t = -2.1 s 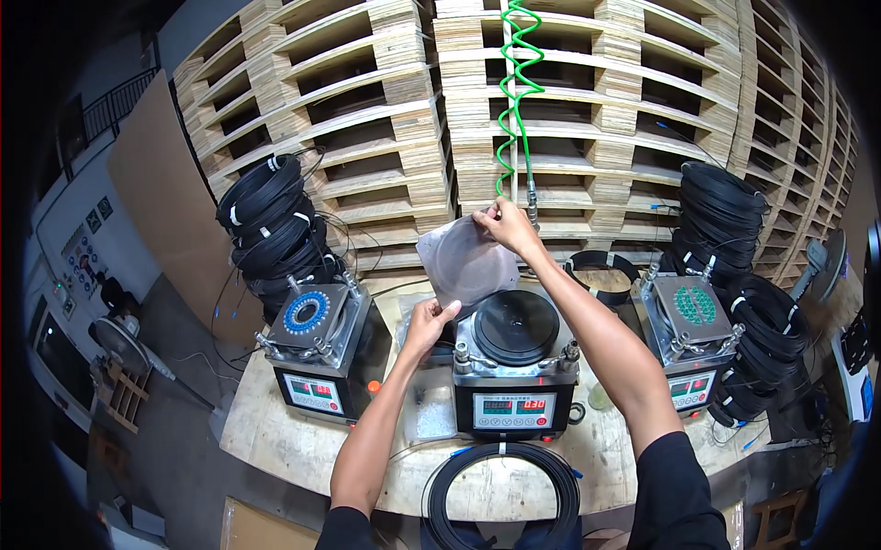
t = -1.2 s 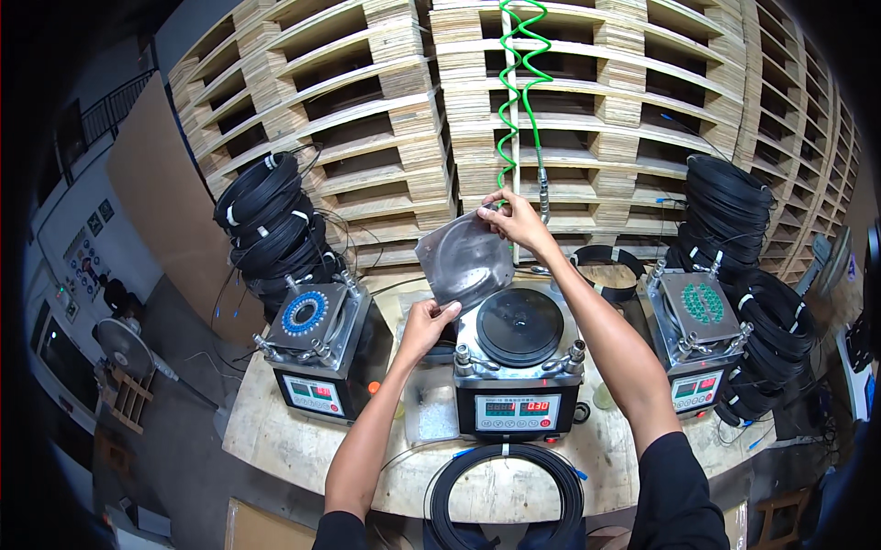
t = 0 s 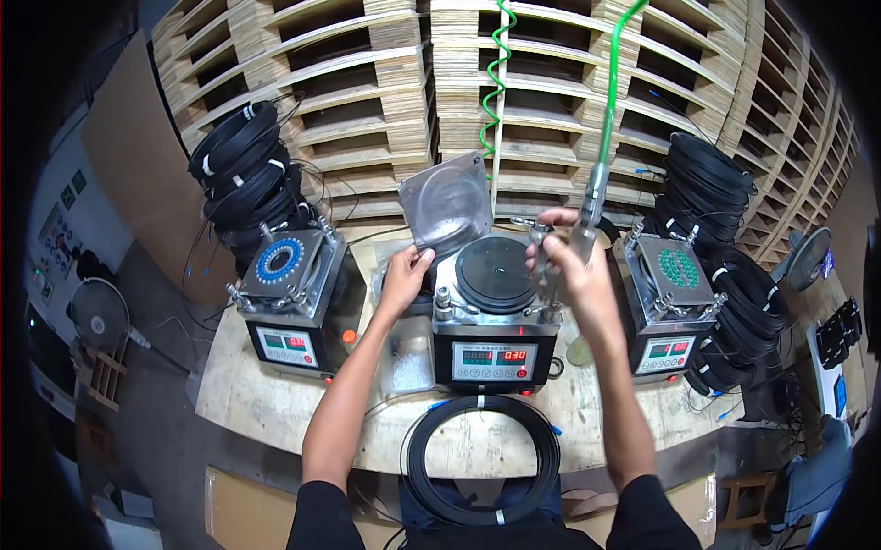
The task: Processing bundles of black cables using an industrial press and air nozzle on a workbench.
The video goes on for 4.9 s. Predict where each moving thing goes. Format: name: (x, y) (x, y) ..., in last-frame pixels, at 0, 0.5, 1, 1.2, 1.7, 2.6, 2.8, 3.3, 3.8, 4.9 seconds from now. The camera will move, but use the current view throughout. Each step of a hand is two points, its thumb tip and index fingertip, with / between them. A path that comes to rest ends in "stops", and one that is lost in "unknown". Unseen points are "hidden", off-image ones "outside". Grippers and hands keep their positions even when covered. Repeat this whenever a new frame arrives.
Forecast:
metal air nozzle on green hose: (578, 245) (610, 273) (596, 271) (619, 258) (551, 225) (564, 227) (588, 252) (564, 307) (589, 257) (616, 294)
left hand: (431, 251)/(432, 252) (438, 251)/(438, 254) (435, 252)/(435, 253) (437, 252)/(437, 253) (439, 252)/(439, 255) (434, 254)/(434, 255) (435, 252)/(436, 253) (438, 251)/(439, 250) (422, 244)/(417, 237) (477, 269)/(513, 244)
right hand: (549, 235)/(544, 217) (576, 269)/(576, 252) (569, 271)/(564, 258) (590, 260)/(585, 249) (520, 224)/(515, 216) (543, 234)/(535, 230) (563, 259)/(554, 251) (538, 322)/(534, 314) (566, 259)/(557, 250) (589, 295)/(581, 280)

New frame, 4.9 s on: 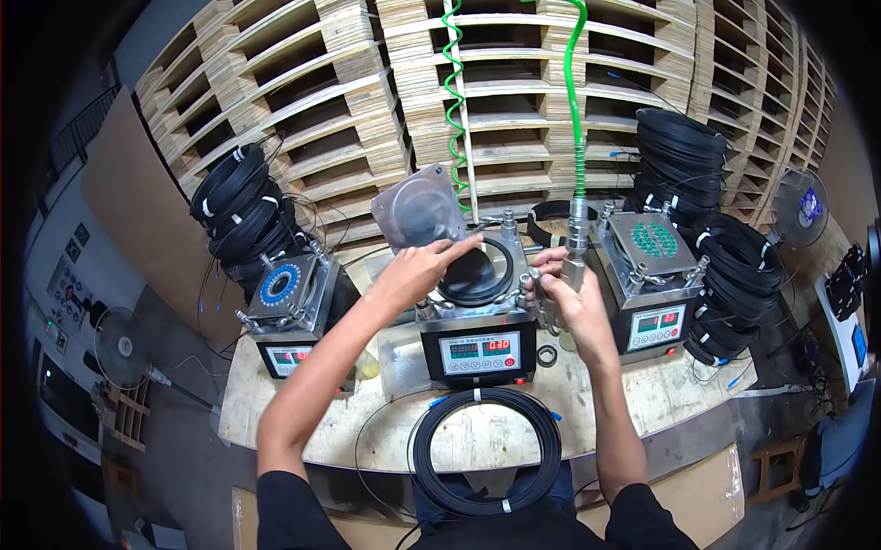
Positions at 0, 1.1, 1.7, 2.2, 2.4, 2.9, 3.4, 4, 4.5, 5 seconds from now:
metal air nozzle on green hose: (571, 269) (536, 225) (574, 245) (577, 241) (563, 233) (498, 162) (491, 170) (474, 170) stops
round black rubber pad: (469, 269) (442, 232) (474, 266) (478, 266) (478, 266) (474, 271) stops
small bottle with blue cap: (569, 340) (569, 340) (569, 340) (569, 340) (569, 340) (569, 340) (569, 340) (569, 340) (579, 307) (483, 250)
left hand: (448, 270)/(476, 241) (434, 255)/(435, 213) (454, 280)/(480, 260) (470, 291)/(477, 276) (469, 292)/(473, 278) (403, 255)/(395, 257) (412, 263)/(407, 284) (407, 257)/(411, 259) (409, 258)/(412, 266) (414, 258)/(415, 273)
right hand: (545, 275)/(535, 263) (526, 234)/(521, 222) (556, 249)/(549, 229) (562, 244)/(557, 231) (554, 230)/(549, 228) (484, 154)/(498, 157) (484, 162)/(493, 154) (582, 317)/(602, 297) (565, 320)/(586, 297) (510, 238)/(484, 228)

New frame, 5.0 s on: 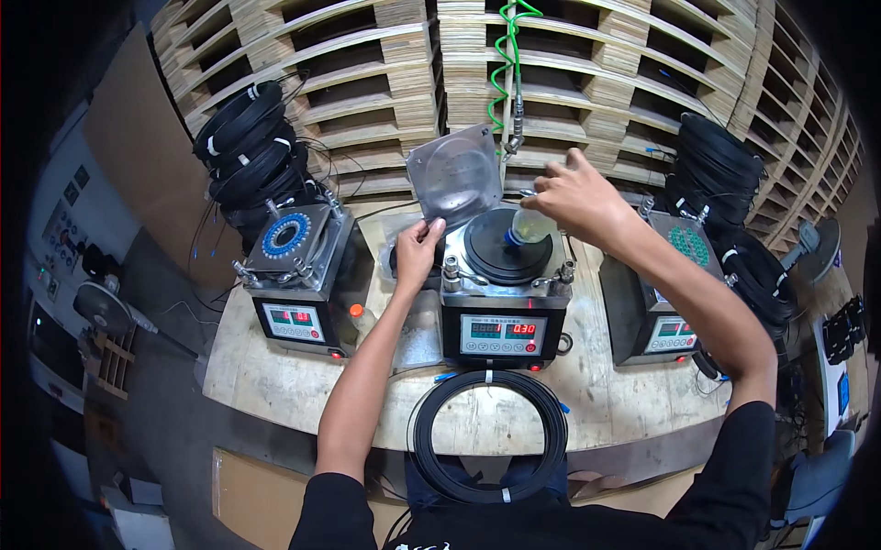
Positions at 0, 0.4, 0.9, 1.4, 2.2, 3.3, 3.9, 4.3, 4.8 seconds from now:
square metal fixture plate with green connectors: (454, 175) (456, 175) (457, 175) (459, 175) (453, 171) (464, 187) (512, 200) (505, 220) (506, 223)
small bottle with blue cap: (531, 225) (496, 211) (503, 236) (542, 222) (596, 317) (594, 327) stops
left hand: (442, 221)/(439, 237) (447, 222)/(446, 222) (445, 221)/(445, 224) (446, 221)/(446, 225) (437, 219)/(440, 222) (448, 227)/(442, 232) (459, 213)/(452, 194) (462, 223)/(455, 203) (462, 226)/(456, 208)
right hand: (556, 216)/(529, 201) (498, 196)/(504, 194) (512, 217)/(516, 214) (570, 214)/(548, 203) (582, 322)/(607, 300) (452, 135)/(469, 154) (558, 200)/(565, 170) (551, 223)/(553, 199) (548, 227)/(550, 208)

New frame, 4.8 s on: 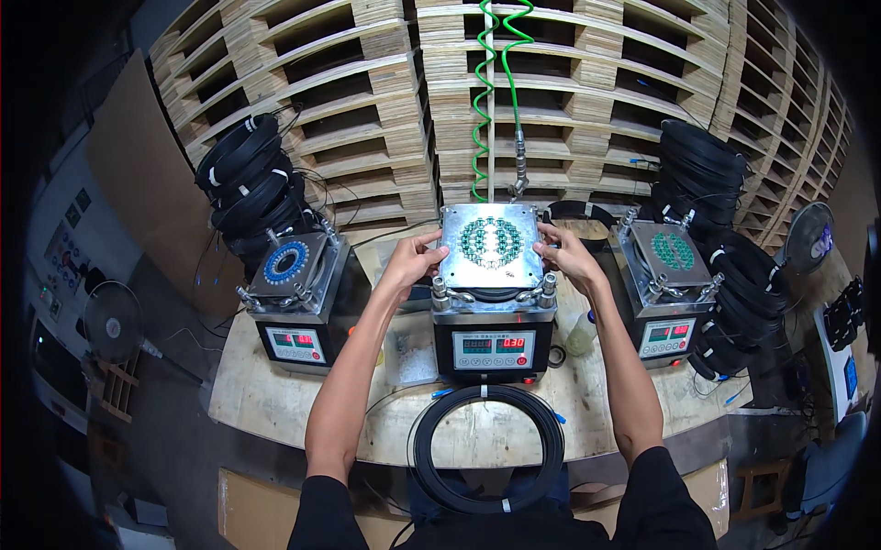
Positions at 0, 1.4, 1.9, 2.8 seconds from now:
left hand: (448, 250)/(443, 233) (450, 260)/(444, 248) (414, 330)/(415, 322) (457, 407)/(444, 392)
right hand: (530, 246)/(532, 228) (531, 254)/(535, 239) (569, 322)/(572, 316) (525, 414)/(538, 396)

